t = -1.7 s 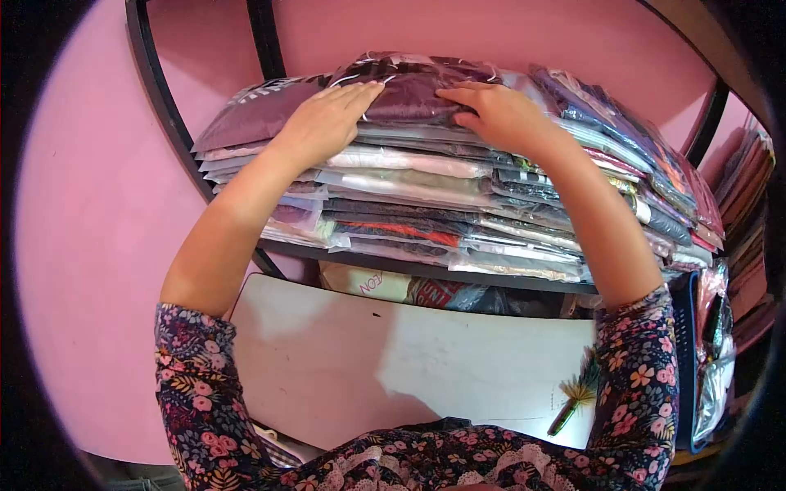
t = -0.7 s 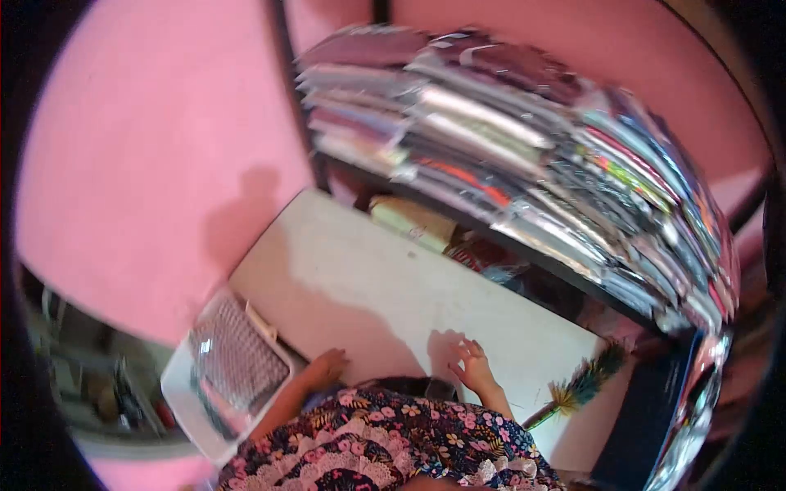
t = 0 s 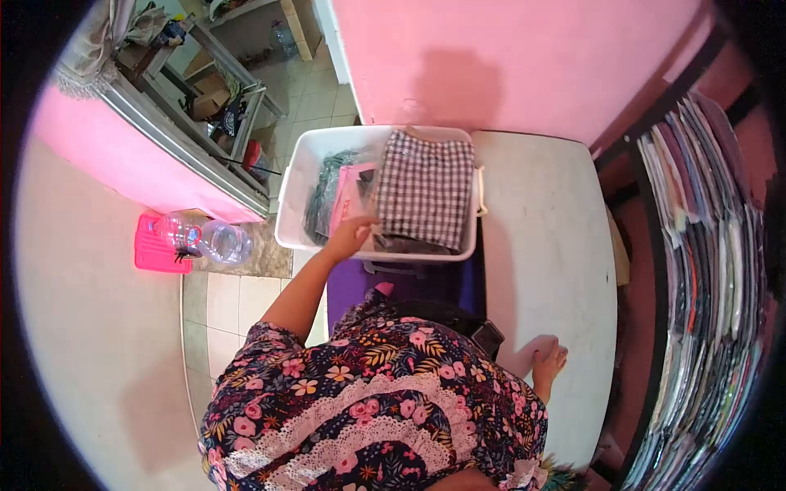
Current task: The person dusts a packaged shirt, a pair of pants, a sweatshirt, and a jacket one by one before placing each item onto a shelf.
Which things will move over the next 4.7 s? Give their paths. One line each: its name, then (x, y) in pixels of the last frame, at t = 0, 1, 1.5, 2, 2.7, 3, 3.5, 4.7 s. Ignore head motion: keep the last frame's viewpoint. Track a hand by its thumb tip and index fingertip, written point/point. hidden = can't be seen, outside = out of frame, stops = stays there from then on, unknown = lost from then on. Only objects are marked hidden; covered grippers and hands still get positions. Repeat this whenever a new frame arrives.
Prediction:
green and yellow feather duster: (565, 477) (565, 477) (565, 477) (565, 477) (557, 430) (557, 430) (562, 396) (559, 351)
light grey buttoned shirt in clear bag: (325, 190) (325, 166) (322, 177) (312, 98) (544, 268) (535, 275) (554, 264) (559, 286)
left hand: (366, 231)/(376, 221) (329, 181)/(320, 172) (335, 176)/(328, 178) (296, 97)/(298, 94) (525, 212)/(518, 200) (496, 258)/(489, 227) (535, 219)/(552, 197) (532, 240)/(532, 233)
right hand: (536, 353)/(556, 336) (487, 293)/(518, 287) unknown

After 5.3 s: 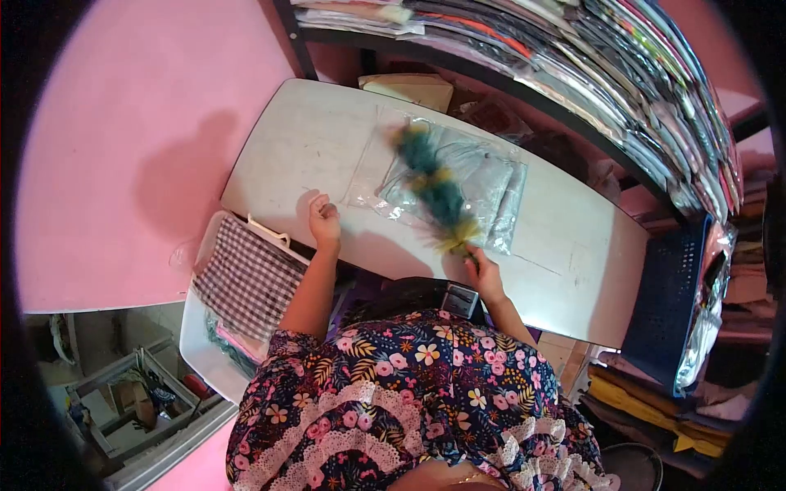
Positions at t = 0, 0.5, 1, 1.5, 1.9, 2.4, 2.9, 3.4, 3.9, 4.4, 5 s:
green and yellow feather duster: (436, 191) (390, 237) (427, 180) (438, 170) (516, 180) (511, 192) (458, 221) (449, 227) (491, 188) (441, 176) (435, 157)
left hand: (331, 207)/(326, 197) (364, 206)/(348, 182) (389, 232)/(391, 209) (389, 231)/(395, 208) (387, 229)/(393, 207) (385, 228)/(390, 206) (383, 229)/(387, 207) (383, 228)/(388, 206) (386, 228)/(391, 205) (391, 229)/(395, 207) (394, 228)/(398, 207)
right hand: (470, 260)/(472, 244) (453, 274)/(446, 259) (484, 239)/(485, 223) (478, 236)/(478, 218) (518, 251)/(523, 239) (513, 274)/(521, 259) (497, 295)/(500, 279) (492, 294)/(492, 278) (507, 262)/(512, 247) (476, 240)/(479, 223) (476, 217)/(480, 200)

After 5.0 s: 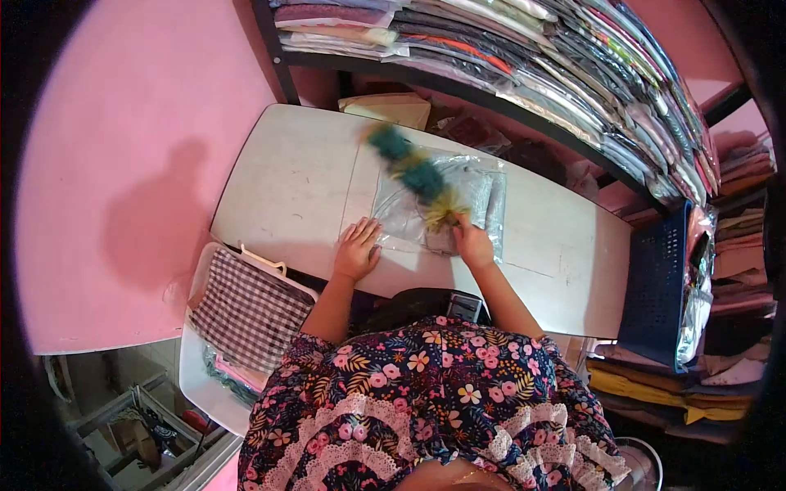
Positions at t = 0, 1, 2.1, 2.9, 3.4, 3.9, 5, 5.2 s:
green and yellow feather duster: (415, 176) (521, 221) (398, 204) (559, 227) (559, 227) (540, 226) (427, 192) (383, 213)
light grey buttoned shirt in clear bag: (437, 203) (437, 203) (437, 203) (428, 208) (446, 165) (448, 208) stops
left hand: (378, 248)/(380, 227) (371, 246)/(375, 225) (371, 261)/(372, 237) (363, 188)/(329, 154) (363, 160)/(360, 160) (341, 240)/(354, 232) (376, 251)/(376, 228) (376, 249)/(373, 226)
right hand: (454, 230)/(456, 214) (513, 291)/(519, 280) (447, 250)/(443, 235) (506, 206)/(517, 202) (522, 184)/(522, 176) (526, 284)/(544, 272) (453, 251)/(455, 238) (440, 253)/(438, 240)

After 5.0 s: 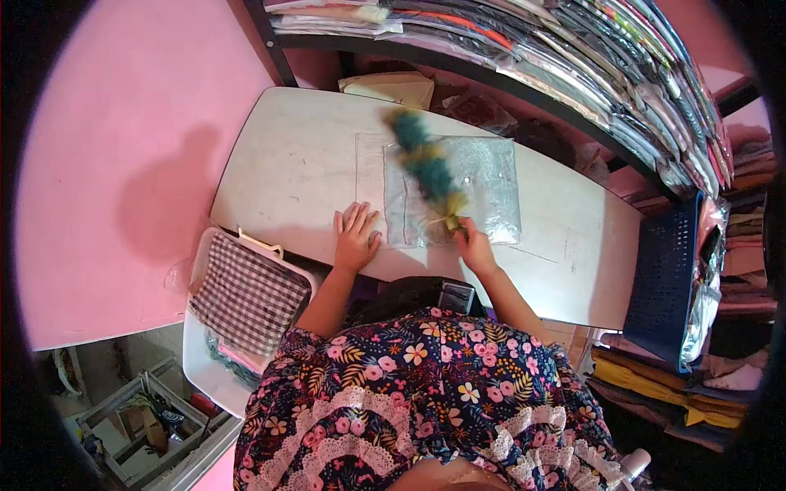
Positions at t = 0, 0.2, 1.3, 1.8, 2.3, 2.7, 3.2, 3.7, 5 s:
green and yellow feather duster: (429, 174) (382, 196) (400, 187) (449, 183) (453, 202) (534, 217) (487, 199) (413, 188) (541, 200)
right hand: (456, 235)/(458, 221) (443, 238)/(441, 223) (449, 243)/(449, 227) (483, 253)/(485, 238) (484, 273)/(485, 259) (523, 286)/(531, 274) (491, 271)/(496, 256) (455, 247)/(454, 230) (529, 268)/(537, 258)

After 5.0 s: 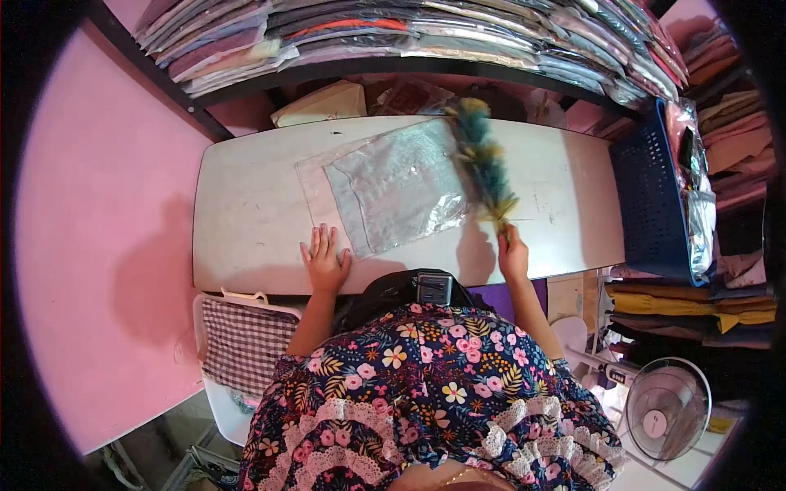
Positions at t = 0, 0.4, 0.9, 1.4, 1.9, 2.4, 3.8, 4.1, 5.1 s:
green and yellow feather duster: (484, 167) (436, 187) (365, 210) (485, 164) (533, 181) stops
light grey buttoned shirt in clear bag: (393, 187) (393, 187) (399, 191) (392, 186) (377, 189) (352, 179) (387, 187) (386, 184) (387, 210)
left hand: (345, 252)/(333, 228) (344, 252)/(331, 229) (359, 269)/(354, 245) (340, 259)/(339, 242) (323, 254)/(332, 251) (303, 224)/(309, 217) (337, 226)/(347, 211) (329, 231)/(344, 208) (324, 189)/(319, 186)
right hand: (502, 236)/(507, 223) (476, 255)/(476, 239) (425, 254)/(419, 238) (500, 220)/(507, 211) (424, 157)/(423, 137) (362, 123)/(362, 118) (439, 241)/(434, 214) (448, 233)/(441, 210) (436, 156)/(449, 135)

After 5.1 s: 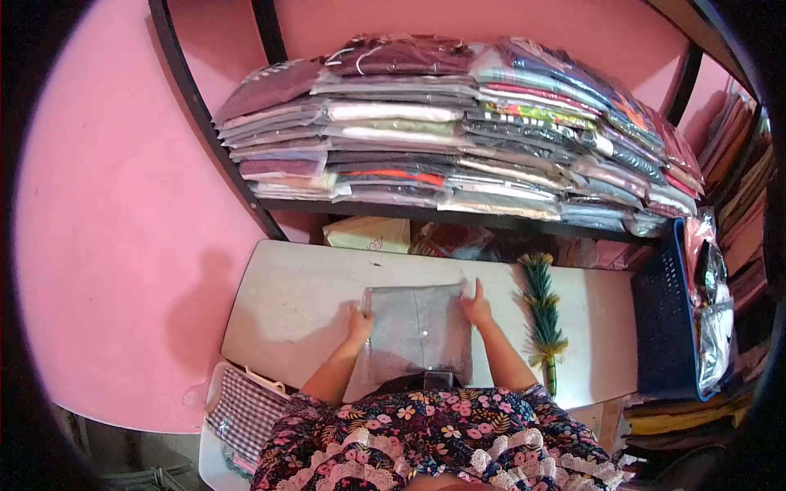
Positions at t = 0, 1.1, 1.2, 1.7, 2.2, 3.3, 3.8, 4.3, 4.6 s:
light grey buttoned shirt in clear bag: (418, 334) (414, 65) (410, 29) (398, 27) (406, 52) hidden hidden hidden hidden
dark green garment in clear bag: (254, 448) (254, 448) (254, 448) (254, 448) (254, 448) (254, 448) outside (219, 487) outside
left hand: (369, 308)/(365, 305) (318, 44)/(320, 28) outside/(313, 2) (360, 10)/(341, 10) (372, 64)/(365, 35) (305, 466)/(294, 450) outside (236, 488)/(236, 488) outside/(223, 490)
right hand: (463, 296)/(476, 279) (515, 32)/(499, 24) outside outside (397, 32)/(413, 24) (421, 368)/(408, 340) (375, 392)/(382, 361) unknown

